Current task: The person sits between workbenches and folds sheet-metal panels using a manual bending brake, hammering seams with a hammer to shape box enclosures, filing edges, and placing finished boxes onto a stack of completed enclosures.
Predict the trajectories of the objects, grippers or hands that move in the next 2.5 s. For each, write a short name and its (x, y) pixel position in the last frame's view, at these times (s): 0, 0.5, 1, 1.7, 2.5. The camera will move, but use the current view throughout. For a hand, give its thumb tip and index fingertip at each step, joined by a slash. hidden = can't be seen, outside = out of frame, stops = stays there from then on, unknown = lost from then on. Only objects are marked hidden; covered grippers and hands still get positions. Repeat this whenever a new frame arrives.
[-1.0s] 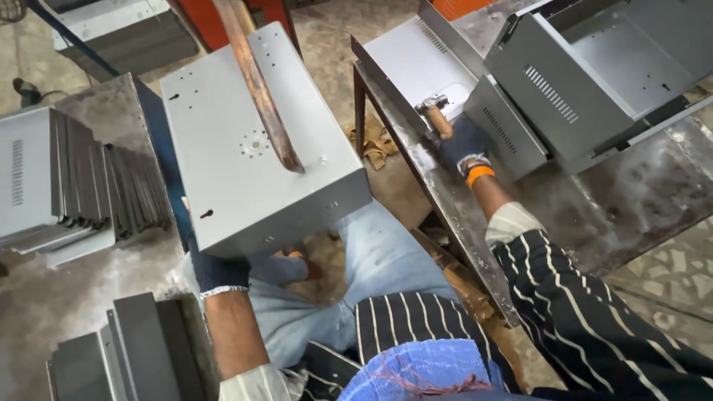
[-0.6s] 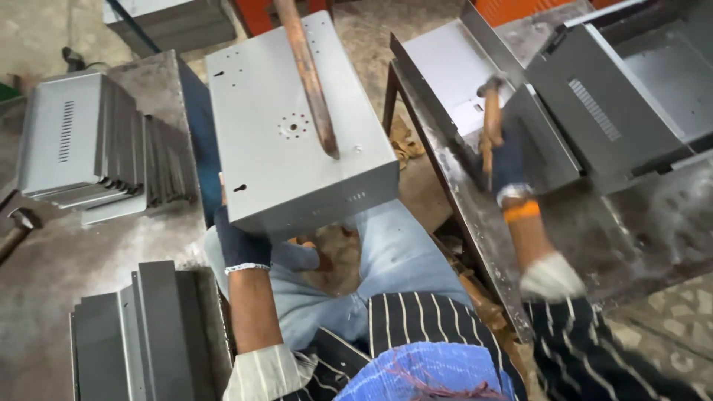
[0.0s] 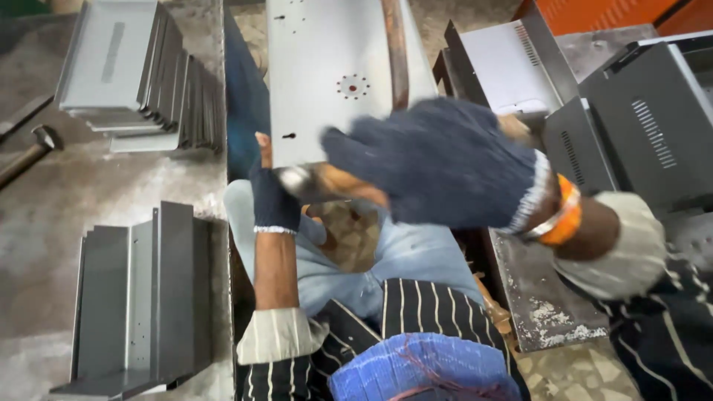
wooden-handled hammer: (354, 185) (280, 151) (478, 172) (535, 139) (540, 127)
left hand: (260, 147)/(282, 144) (280, 154)/(283, 138) (262, 139)/(293, 141) (267, 143)/(291, 132) (256, 155)/(286, 142)
right hand: (390, 184)/(342, 145) (280, 173)/(261, 117) (454, 192)/(442, 167) (512, 163)/(528, 106) (533, 120)/(537, 130)

